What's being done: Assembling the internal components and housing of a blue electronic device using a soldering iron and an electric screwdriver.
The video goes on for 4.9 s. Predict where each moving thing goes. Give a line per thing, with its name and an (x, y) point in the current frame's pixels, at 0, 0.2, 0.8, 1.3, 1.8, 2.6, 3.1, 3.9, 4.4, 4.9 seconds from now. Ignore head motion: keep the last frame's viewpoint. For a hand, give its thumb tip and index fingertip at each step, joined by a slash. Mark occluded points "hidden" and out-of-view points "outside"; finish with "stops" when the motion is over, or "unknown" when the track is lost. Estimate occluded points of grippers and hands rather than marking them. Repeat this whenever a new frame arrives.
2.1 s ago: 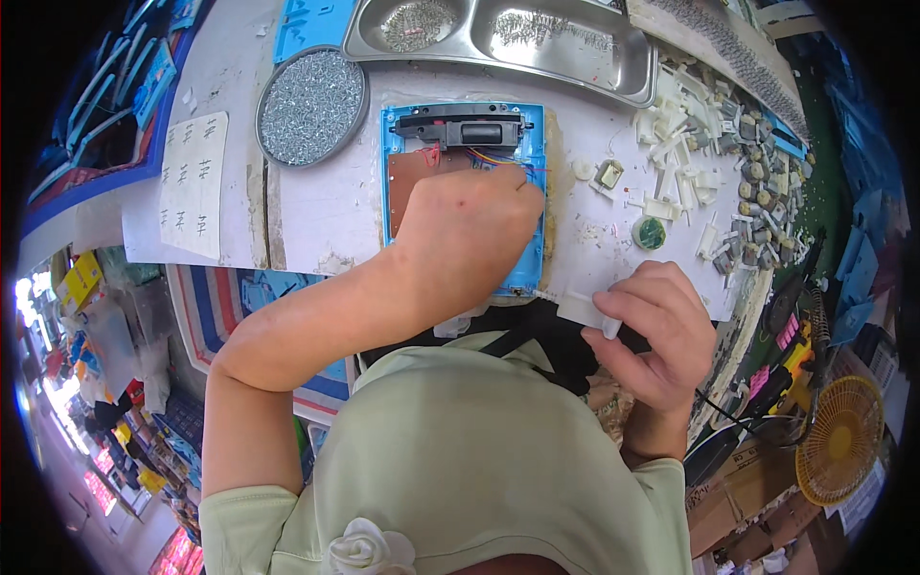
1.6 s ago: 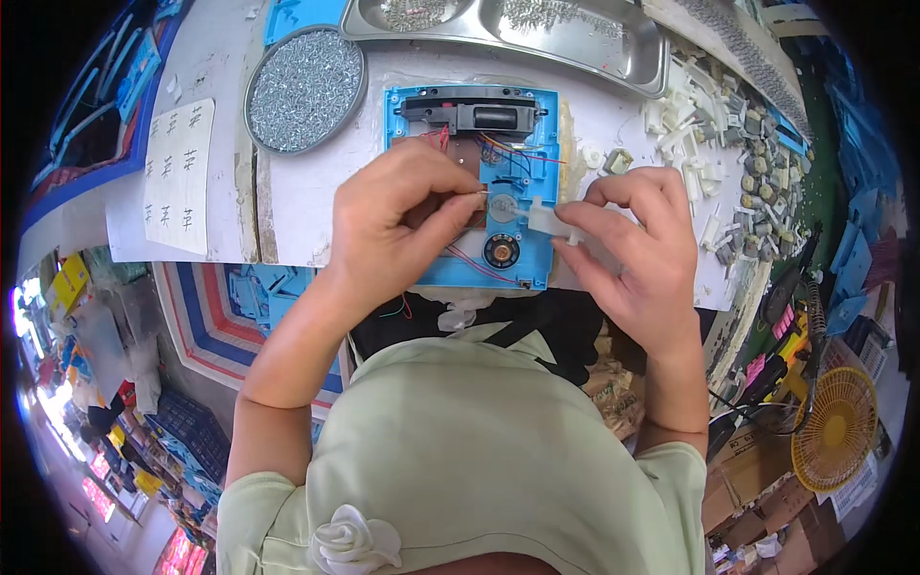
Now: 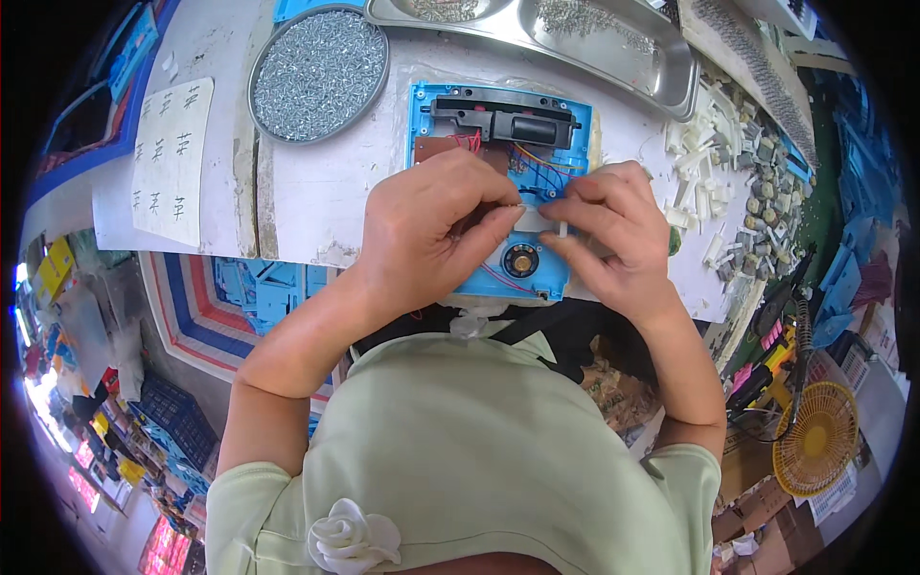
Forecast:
small gray block component: hidden hidden (744, 161) (689, 253) (743, 250) (681, 241) (686, 243) (580, 262) (565, 286) (561, 278)
left hand: (502, 209)/(507, 200) (502, 205)/(501, 196) (477, 213)/(477, 206) (665, 292)/(685, 237) (755, 113)/(738, 89) (831, 170)/(838, 155) (550, 276)/(574, 268) (546, 273)/(559, 239) (531, 281)/(540, 269) (526, 282)/(535, 266)
right hand: (550, 242)/(553, 210) (552, 256)/(547, 221) (740, 165)/(751, 151) (680, 271)/(700, 246) (745, 278)/(753, 215) (678, 263)/(688, 231) (674, 264)/(683, 220) (579, 275)/(591, 243) (564, 301)/(573, 288) (569, 295)/(576, 279)

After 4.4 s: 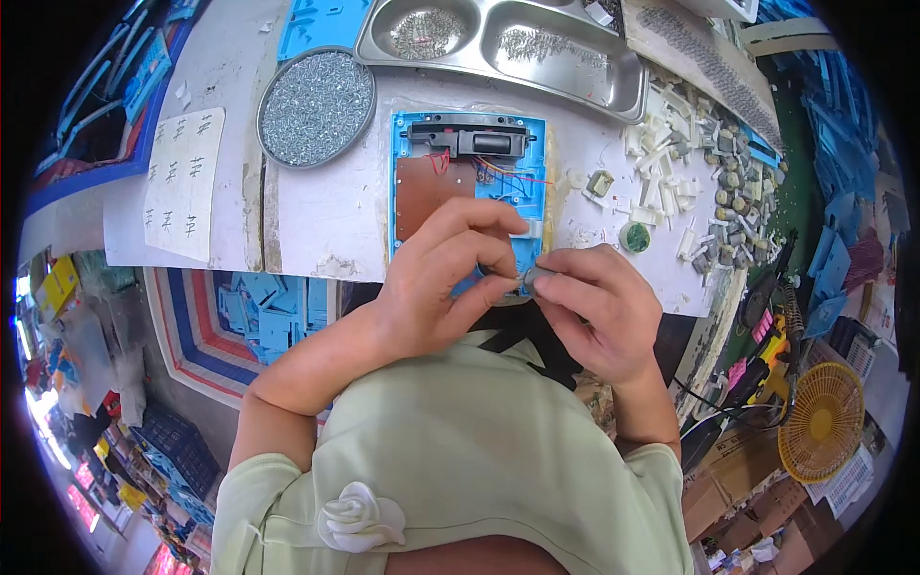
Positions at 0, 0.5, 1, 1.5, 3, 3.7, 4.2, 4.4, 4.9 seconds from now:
small gray block component: (535, 279) (533, 273) (605, 188) (523, 182) hidden (521, 185) stops
left hand: (505, 277)/(508, 263) (502, 280)/(505, 262) (486, 201)/(511, 179) (450, 219)/(467, 202) (448, 218)/(450, 190) (426, 174)/(420, 146) (490, 174)/(495, 171) (491, 178)/(496, 171) (500, 205)/(511, 191)
right hand: (537, 295)/(539, 276) (543, 292)/(542, 270) (601, 208)/(610, 173) (535, 199)/(535, 171) (486, 183)/(479, 165) (524, 188)/(534, 180) (513, 193)/(525, 183) (514, 196)/(524, 187) (799, 355)/(791, 340)

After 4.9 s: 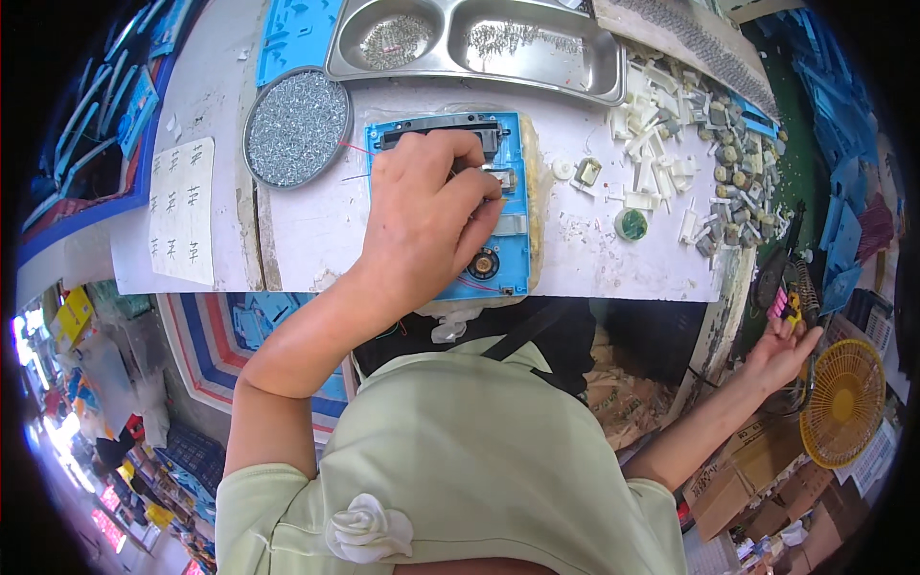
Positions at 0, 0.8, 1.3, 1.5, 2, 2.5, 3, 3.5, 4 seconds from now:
black soldering iron: (809, 308) (614, 289) (598, 277) (597, 278) (615, 281) (621, 276) (608, 260) (597, 264) (618, 268)
left hand: (483, 206)/(490, 190) (487, 199)/(491, 183) (487, 201)/(491, 183) (484, 201)/(491, 183) (486, 201)/(490, 184) (481, 194)/(488, 177) (482, 188)/(489, 174) stops
right hand: (816, 332)/(807, 317) (575, 288)/(600, 262) (559, 277)/(578, 251) (560, 277)/(579, 253) (577, 276)/(598, 252) (579, 276)/(601, 249) (563, 262)/(583, 234) (557, 262)/(572, 241) (577, 264)/(598, 239)

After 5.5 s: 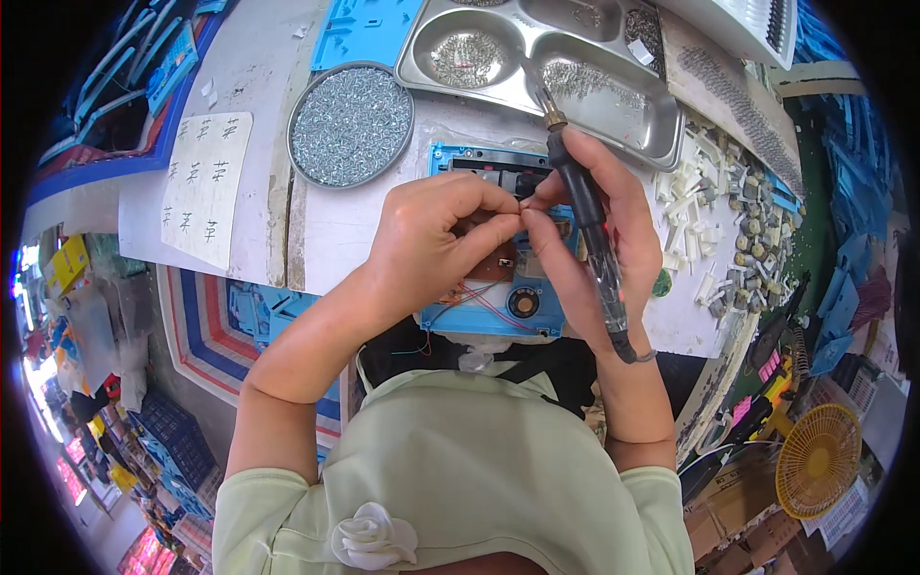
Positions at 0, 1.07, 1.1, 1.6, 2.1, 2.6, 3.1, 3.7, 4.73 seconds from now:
black soldering iron: (581, 198) (651, 259) (653, 266) (610, 313) (600, 310) (610, 316) (605, 302) (603, 296) (628, 314)
left hand: (515, 219)/(506, 213) (500, 224)/(493, 215) (499, 222)/(491, 214) (492, 210)/(485, 207) (491, 209)/(483, 206) (493, 209)/(482, 206) stops
right hand: (530, 215)/(565, 135) (594, 254)/(630, 212) (611, 261)/(646, 222) (578, 300)/(596, 277) (567, 293)/(578, 275) (577, 304)/(588, 283) (572, 288)/(583, 267) (571, 285)/(583, 263) (596, 303)/(614, 280)

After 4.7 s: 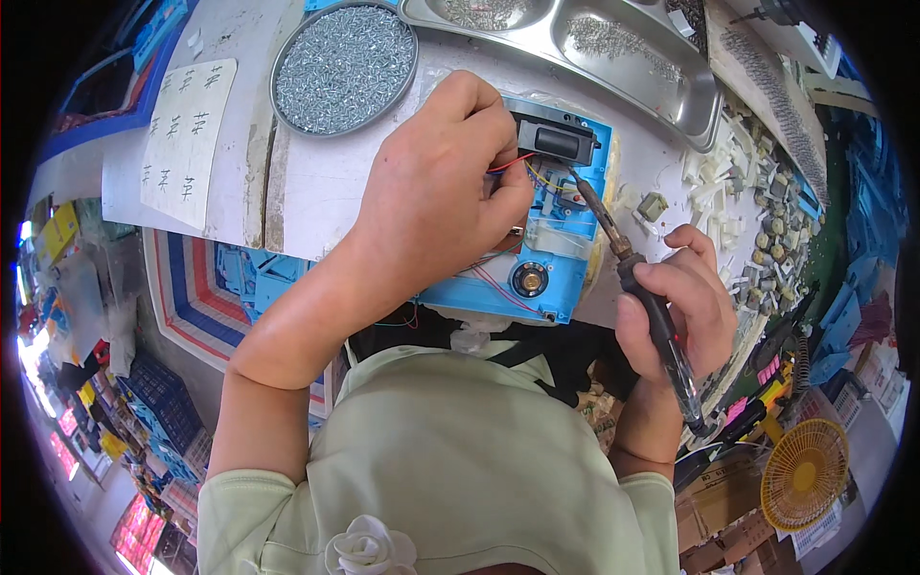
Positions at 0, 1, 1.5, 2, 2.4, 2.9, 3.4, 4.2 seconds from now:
black soldering iron: (651, 306) (716, 346) (715, 355) (702, 311) (682, 359) (660, 340) (656, 321) (701, 350)
left hand: (511, 166)/(495, 159) (492, 224)/(551, 187) (542, 233)/(556, 224) (535, 232)/(548, 218) (511, 254)/(527, 247) (510, 255)/(518, 246) (506, 257)/(516, 248) (509, 257)/(535, 245)
right hand: (616, 289)/(641, 265) (670, 316)/(704, 296) (671, 323)/(706, 306) (643, 287)/(683, 260) (650, 353)/(659, 322) (622, 331)/(626, 307) (623, 319)/(628, 287) (679, 351)/(691, 308)

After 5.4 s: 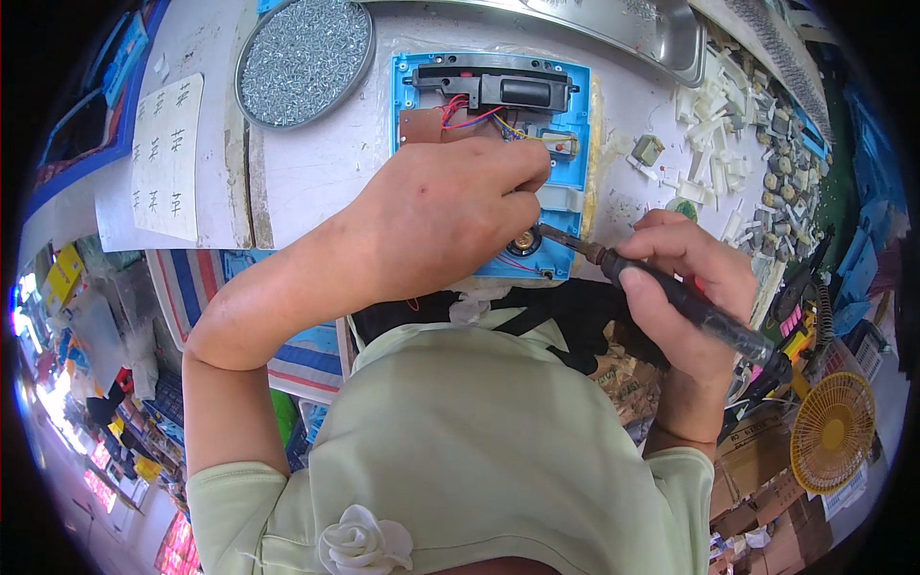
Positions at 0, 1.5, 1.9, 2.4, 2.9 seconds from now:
black soldering iron: (661, 287) (835, 350) stops
left hand: (495, 224)/(511, 212) (467, 222)/(498, 183) (504, 181)/(531, 159) (522, 178)/(548, 152) (519, 180)/(545, 151)
right hand: (621, 275)/(628, 244) (680, 232)/(692, 213) (560, 149)/(598, 164) (572, 154)/(599, 161) (575, 148)/(595, 153)

